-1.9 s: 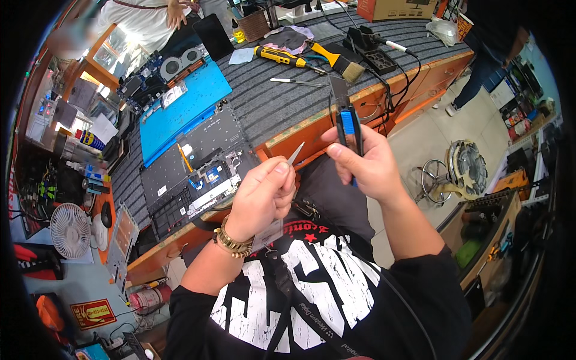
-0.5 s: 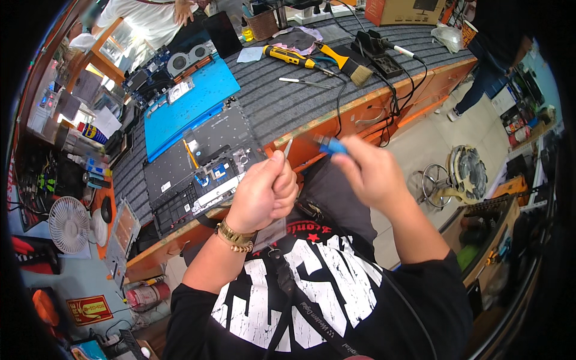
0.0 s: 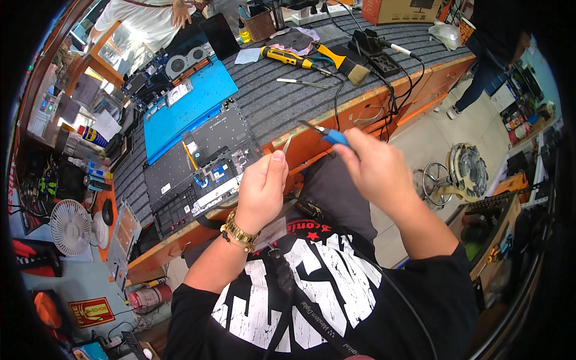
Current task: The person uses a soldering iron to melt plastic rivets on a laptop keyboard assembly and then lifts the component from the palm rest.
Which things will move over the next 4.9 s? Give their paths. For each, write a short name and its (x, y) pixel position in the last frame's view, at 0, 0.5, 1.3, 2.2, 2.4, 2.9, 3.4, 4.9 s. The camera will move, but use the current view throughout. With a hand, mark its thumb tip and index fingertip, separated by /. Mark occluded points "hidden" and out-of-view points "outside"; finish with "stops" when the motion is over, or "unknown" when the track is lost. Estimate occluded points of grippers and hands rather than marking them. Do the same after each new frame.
blue and black utility knife: (334, 137) (341, 128) (323, 148) (327, 159) (330, 154) (322, 148) (357, 91) (330, 67)
thin metal blade tool: (286, 147) (286, 146) (286, 147) (287, 150) (287, 149) (285, 148) (279, 174) (256, 172)
left hand: (276, 152)/(281, 182) (277, 149)/(277, 179) (277, 151)/(280, 179) (278, 149)/(274, 189) (276, 150)/(276, 190) (278, 151)/(281, 185) (280, 181)/(293, 188) (240, 150)/(252, 156)
right hand: (333, 154)/(348, 150) (341, 138)/(356, 138) (326, 158)/(343, 156) (324, 170)/(334, 159) (331, 154)/(344, 152) (324, 159)/(337, 156) (353, 69)/(355, 94) (265, 186)/(275, 194)

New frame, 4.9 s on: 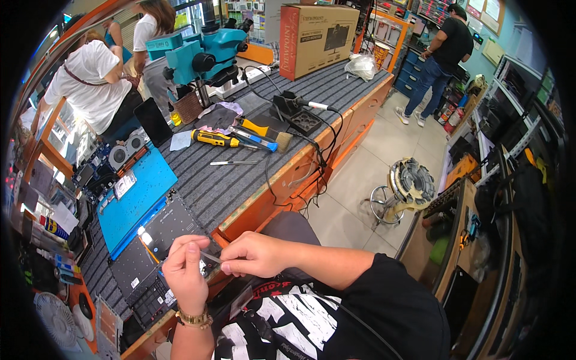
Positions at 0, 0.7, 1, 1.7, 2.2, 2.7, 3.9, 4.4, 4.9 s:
thin metal blade tool: (212, 258) (220, 159) (223, 159) (229, 160) (227, 160) (234, 157) stops
left hand: (192, 243)/(205, 245) (203, 287)/(209, 282) (204, 297)/(209, 294) (175, 260)/(172, 255) (203, 232)/(189, 215) (215, 234)/(195, 212) (93, 300)/(83, 293) stops
right hand: (223, 269)/(234, 273) (225, 165)/(234, 167) (222, 166)/(225, 153) (237, 160)/(234, 156) (238, 159)/(235, 156) (241, 156)/(239, 151) stops

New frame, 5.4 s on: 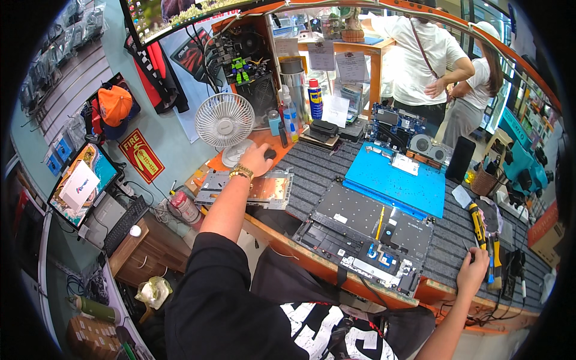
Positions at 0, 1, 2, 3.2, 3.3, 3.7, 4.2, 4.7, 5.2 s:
left hand: (269, 161)/(269, 148) (268, 161)/(268, 148) (268, 161)/(268, 149) (274, 157)/(268, 141) (282, 156)/(275, 144) (389, 276)/(404, 250) (382, 296)/(417, 255) (387, 294)/(416, 259) (388, 291)/(415, 256)
right hand: (471, 255)/(474, 251) (471, 254)/(473, 251) (471, 254)/(473, 252) (471, 256)/(473, 252) (470, 257)/(472, 251) (469, 255)/(471, 249) (468, 255)/(471, 250) (506, 283)/(511, 278) (527, 282)/(526, 280)

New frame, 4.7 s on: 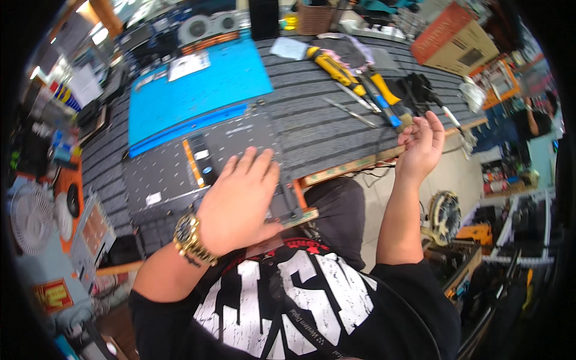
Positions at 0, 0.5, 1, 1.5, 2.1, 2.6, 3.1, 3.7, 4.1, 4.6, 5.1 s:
white and black soldering iron: (445, 111) (449, 113) (474, 137) (361, 83) (309, 77) (303, 82) (303, 82) (302, 82) (316, 79) (358, 138) (352, 151)
right hand: (421, 120)/(424, 111) (444, 103)/(441, 101) (480, 145)/(474, 133) (346, 80)/(347, 71) (288, 80)/(291, 72) (284, 88)/(284, 78) (283, 89)/(283, 80) (282, 88)/(283, 78) (297, 84)/(297, 73) (338, 145)/(340, 127) (333, 160)/(335, 144)

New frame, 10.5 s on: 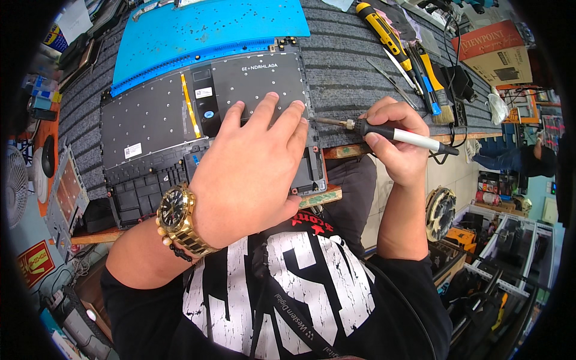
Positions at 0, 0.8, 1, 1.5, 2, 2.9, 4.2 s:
white and black soldering iron: (393, 134) (359, 131) (346, 140) (428, 96) (395, 23) (356, 28) (344, 22)
right hand: (367, 140)/(372, 124) (327, 163)/(334, 128) (316, 185)/(322, 131) (422, 83)/(410, 50) (372, 11)/outside (331, 19)/(330, 16) (323, 14)/(322, 14)

